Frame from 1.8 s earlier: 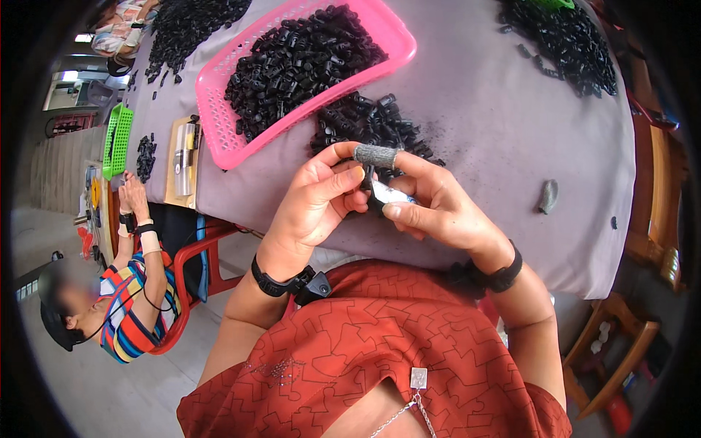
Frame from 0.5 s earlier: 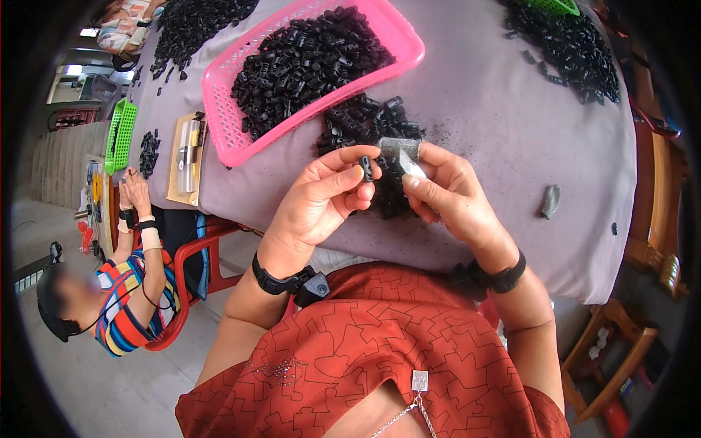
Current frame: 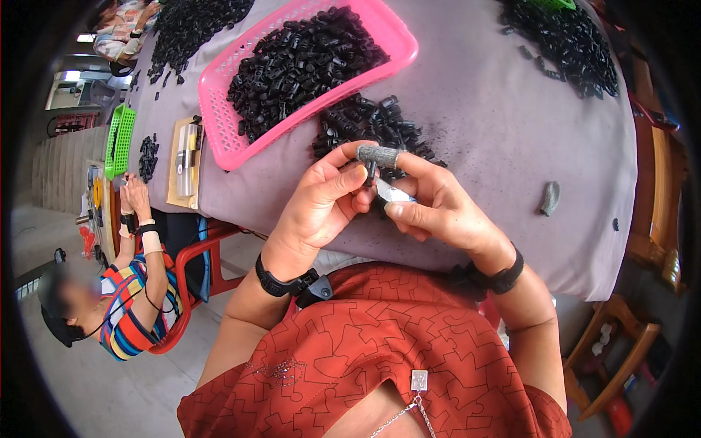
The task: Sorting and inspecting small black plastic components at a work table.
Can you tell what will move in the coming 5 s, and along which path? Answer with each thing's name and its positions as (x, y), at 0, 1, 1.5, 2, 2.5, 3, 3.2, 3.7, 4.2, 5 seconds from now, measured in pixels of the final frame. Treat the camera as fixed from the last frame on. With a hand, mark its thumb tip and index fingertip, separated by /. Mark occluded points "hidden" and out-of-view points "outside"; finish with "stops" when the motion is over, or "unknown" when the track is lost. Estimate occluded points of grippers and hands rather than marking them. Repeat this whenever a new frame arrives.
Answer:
small metal trimming blade: (391, 193) (393, 191) (397, 181) (389, 195) (391, 195) (390, 196) (390, 196) (395, 189) (401, 178) (406, 171)
left hand: (358, 170)/(373, 144) (363, 169)/(378, 147) (366, 176)/(384, 153) (363, 174)/(378, 148) (362, 170)/(379, 149) (361, 169)/(383, 149) (361, 172)/(382, 151) (363, 175)/(387, 154) (356, 165)/(379, 144) (350, 208)/(339, 183)
right hand: (390, 205)/(369, 160) (393, 196)/(372, 179) (392, 192)/(372, 174) (388, 203)/(370, 180) (390, 207)/(371, 180) (388, 210)/(374, 185) (389, 209)/(373, 186) (393, 201)/(373, 184) (397, 187)/(376, 174) (401, 177)/(387, 170)

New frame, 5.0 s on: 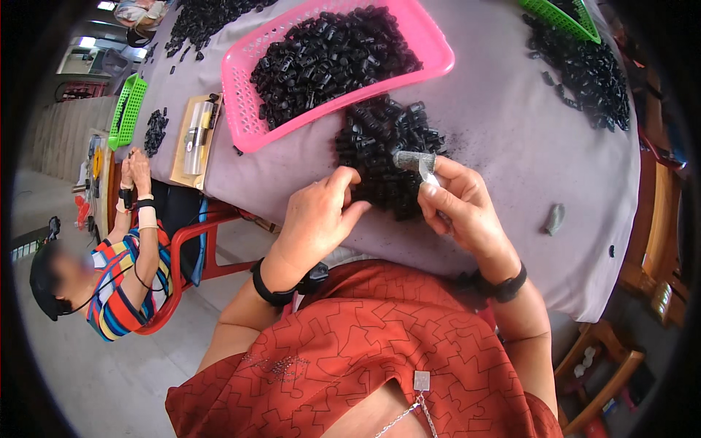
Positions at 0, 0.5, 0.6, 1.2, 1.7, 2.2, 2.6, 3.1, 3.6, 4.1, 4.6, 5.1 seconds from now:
small metal trimming blade: (428, 176) (429, 178) (428, 176) (427, 177) (416, 194) (410, 200) (428, 175) (424, 174) (411, 197) (410, 198) (417, 188) (409, 199)
small black plastic component: hidden hidden hidden (367, 165) (390, 171) (392, 182) (383, 174) (380, 170) (386, 173) (393, 180) stops
left hand: (364, 206)/(356, 180) (360, 178)/(357, 162) (364, 175)/(362, 160) (363, 165)/(365, 155) (379, 162)/(390, 147) (383, 169)/(400, 151) (374, 165)/(393, 153) (369, 163)/(387, 154) (378, 164)/(388, 144) (387, 172)/(399, 150) stops
right hand: (424, 181)/(409, 173) (423, 182)/(412, 178) (423, 180)/(413, 178) (421, 184)/(409, 176) (412, 210)/(397, 162) (409, 216)/(388, 173) (422, 183)/(404, 167) (420, 184)/(404, 154) (409, 207)/(394, 157) (408, 207)/(389, 180) (414, 199)/(395, 182) (408, 209)/(388, 172)

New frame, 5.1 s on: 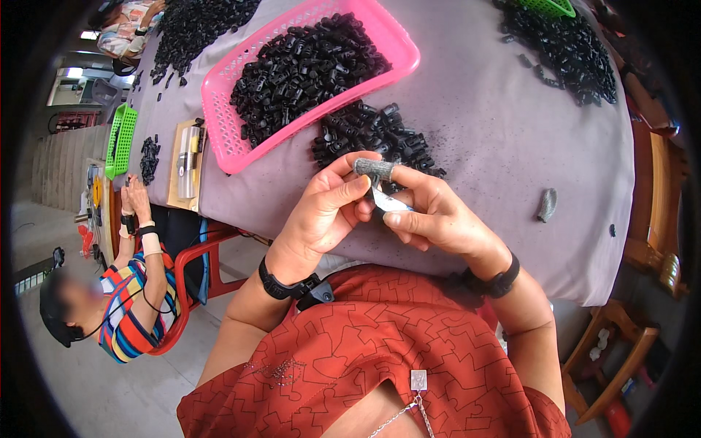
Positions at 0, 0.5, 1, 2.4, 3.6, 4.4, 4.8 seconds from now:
small metal trimming blade: (389, 203) (397, 185) (393, 193) (412, 179) (397, 179) (386, 196) (388, 197)
small black plastic component: (371, 186) (376, 186) (374, 186) (299, 127) hidden hidden hidden
small black plastic component: hidden hidden hidden hidden (340, 177) (370, 179) (373, 183)
left hand: (362, 177)/(374, 155) (365, 181)/(377, 157) (365, 178)/(377, 157) (292, 131)/(295, 104) (341, 181)/(338, 171) (358, 171)/(370, 154) (360, 174)/(371, 157)
right hand: (387, 213)/(366, 178) (395, 193)/(379, 194) (390, 210)/(372, 181) (397, 193)/(383, 174) (395, 191)/(386, 173) (387, 209)/(374, 161) (385, 212)/(372, 166)

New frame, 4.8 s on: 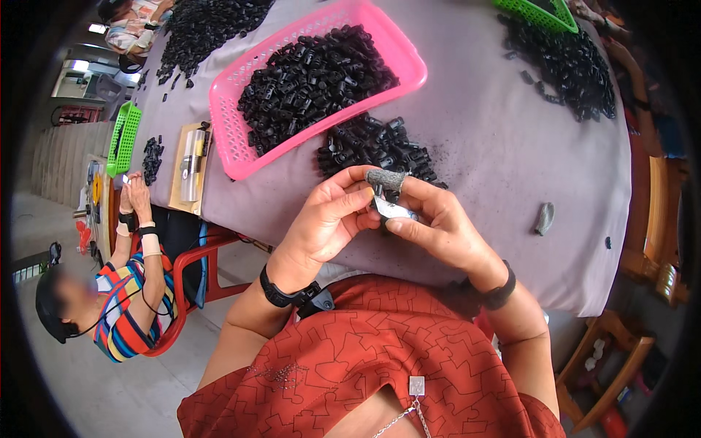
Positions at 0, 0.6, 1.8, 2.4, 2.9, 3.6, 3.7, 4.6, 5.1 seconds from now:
small metal trimming blade: (392, 209) (400, 196) (395, 211) (396, 210) (395, 212) (394, 212) stops
right hand: (389, 224)/(377, 178) (398, 210)/(384, 194) (393, 222)/(379, 192) (397, 223)/(380, 192) (395, 223)/(377, 194) (393, 227)/(378, 192) (390, 228)/(375, 188) (396, 234)/(379, 201) (392, 234)/(374, 195)

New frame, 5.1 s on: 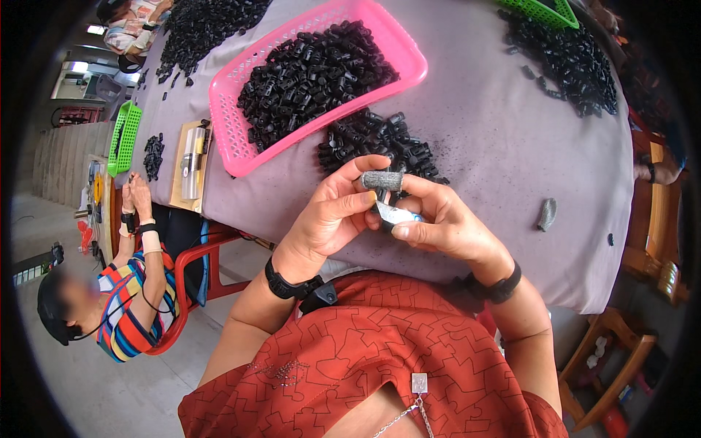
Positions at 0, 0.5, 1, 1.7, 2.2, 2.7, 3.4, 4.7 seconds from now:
small metal trimming blade: (395, 214) (393, 211) (400, 204) (421, 179) (423, 174) (417, 176) (394, 205) (399, 190)
small black plastic component: (380, 198) (380, 197) (383, 202) (363, 184) hidden hidden hidden hidden
small black plastic component: hidden hidden hidden hidden hidden (345, 192) (383, 189) (384, 198)
left hand: (370, 194)/(383, 159) (371, 195)/(383, 162) (375, 195)/(389, 163) (349, 184)/(362, 148) (337, 187)/(340, 174) (348, 198)/(350, 180) (371, 181)/(383, 159) (372, 192)/(385, 170)
right hand: (394, 231)/(375, 191) (395, 225)/(376, 194) (401, 215)/(382, 193) (417, 184)/(398, 161) (420, 176)/(403, 164) (415, 182)/(400, 168) (395, 219)/(379, 170) (401, 200)/(381, 194)

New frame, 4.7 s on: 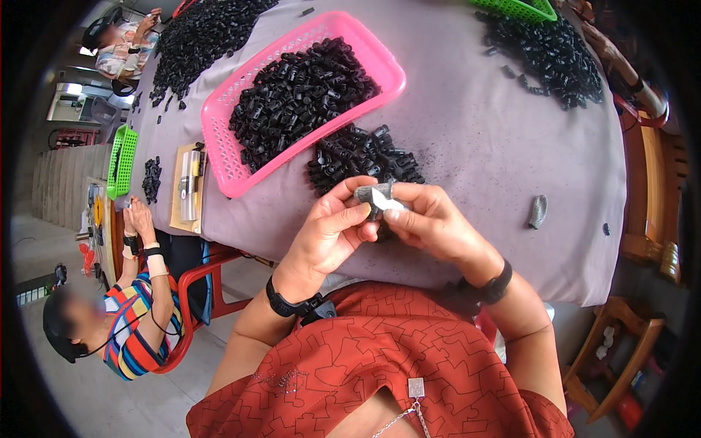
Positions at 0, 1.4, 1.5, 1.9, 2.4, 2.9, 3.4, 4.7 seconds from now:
small metal trimming blade: (386, 201) (380, 218) (381, 217) (384, 214) (389, 196) (412, 185) (459, 100) (455, 88)
left hand: (361, 205)/(373, 182) (357, 203)/(376, 176) (358, 204)/(377, 177) (361, 202)/(374, 174) (358, 201)/(373, 174) (264, 140)/(251, 115) (437, 243)/(456, 219) (475, 291)/(502, 273)
right hand: (388, 211)/(369, 207) (385, 225)/(360, 203) (384, 222)/(360, 201) (387, 224)/(364, 198) (389, 210)/(373, 204) (400, 196)/(391, 180) (451, 110)/(454, 116) (444, 90)/(443, 90)

